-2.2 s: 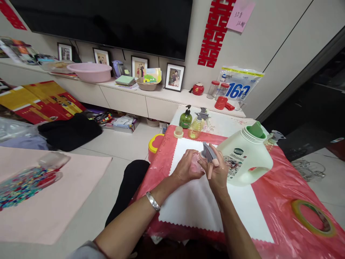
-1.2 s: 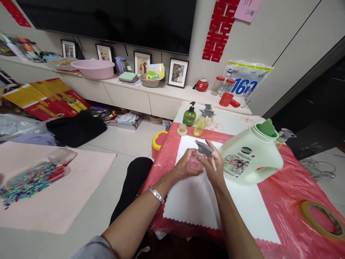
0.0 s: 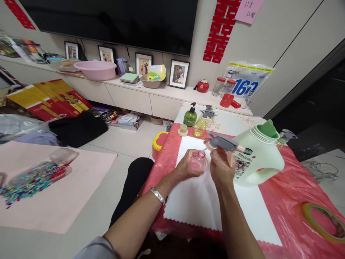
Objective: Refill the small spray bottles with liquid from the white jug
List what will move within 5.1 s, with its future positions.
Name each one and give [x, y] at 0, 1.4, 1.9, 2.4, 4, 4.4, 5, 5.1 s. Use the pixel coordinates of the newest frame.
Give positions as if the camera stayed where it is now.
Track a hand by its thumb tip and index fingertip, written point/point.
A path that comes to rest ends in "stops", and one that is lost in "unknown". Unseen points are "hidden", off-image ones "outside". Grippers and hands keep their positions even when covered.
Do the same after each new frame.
small pink translucent bottle: [198, 162] [198, 151] stops
grey and pink trigger spray head: [222, 144] [217, 194] stops
left hand: [203, 172]/[200, 154] [202, 161]/[195, 141] [203, 161]/[194, 140] [202, 161]/[194, 141] [204, 163]/[196, 141] stops
right hand: [212, 149]/[214, 136] [281, 177]/[290, 167] [262, 164]/[266, 158] [280, 154]/[284, 152] unknown

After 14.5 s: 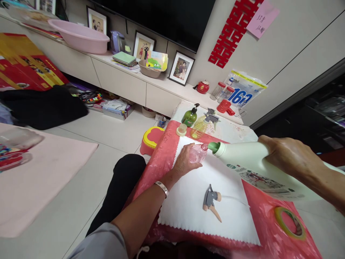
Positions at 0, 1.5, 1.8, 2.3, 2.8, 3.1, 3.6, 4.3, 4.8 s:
grey and pink trigger spray head: [211, 198] [211, 198] [211, 198] [211, 198] [211, 198] [210, 198] [269, 163] [229, 138] [212, 144]
white jug with green spout: [258, 166] [256, 164] [257, 154] [243, 156] [245, 158] stops
right hand: [271, 157]/[266, 154] [266, 155]/[261, 150] [271, 153]/[270, 152] [250, 162]/[251, 161] [242, 193]/[240, 184] [214, 200]/[212, 194] [251, 164]/[249, 155] [219, 141]/[221, 145] [206, 147]/[207, 149]

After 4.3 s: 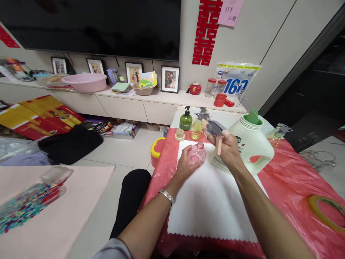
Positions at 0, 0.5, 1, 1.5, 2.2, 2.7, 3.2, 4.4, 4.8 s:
grey and pink trigger spray head: [215, 131] [205, 141] [205, 143] [199, 142] stops
right hand: [206, 136]/[213, 139] [199, 146]/[204, 147] [200, 148]/[199, 142] [198, 146]/[200, 141] [200, 147]/[199, 141] [200, 147]/[199, 142] [199, 147]/[199, 141] [200, 146]/[199, 145] [199, 148]/[198, 147]

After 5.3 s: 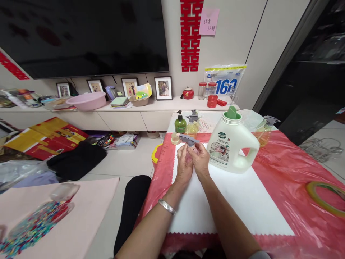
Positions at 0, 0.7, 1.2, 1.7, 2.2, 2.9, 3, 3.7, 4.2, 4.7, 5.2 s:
left hand: [194, 155]/[187, 143] [194, 156]/[186, 143] [193, 156]/[186, 143] [194, 156]/[187, 143] [191, 146]/[189, 142] [188, 145]/[187, 142] [189, 145]/[188, 143] [187, 143]/[188, 144] [190, 143]/[188, 144] stops

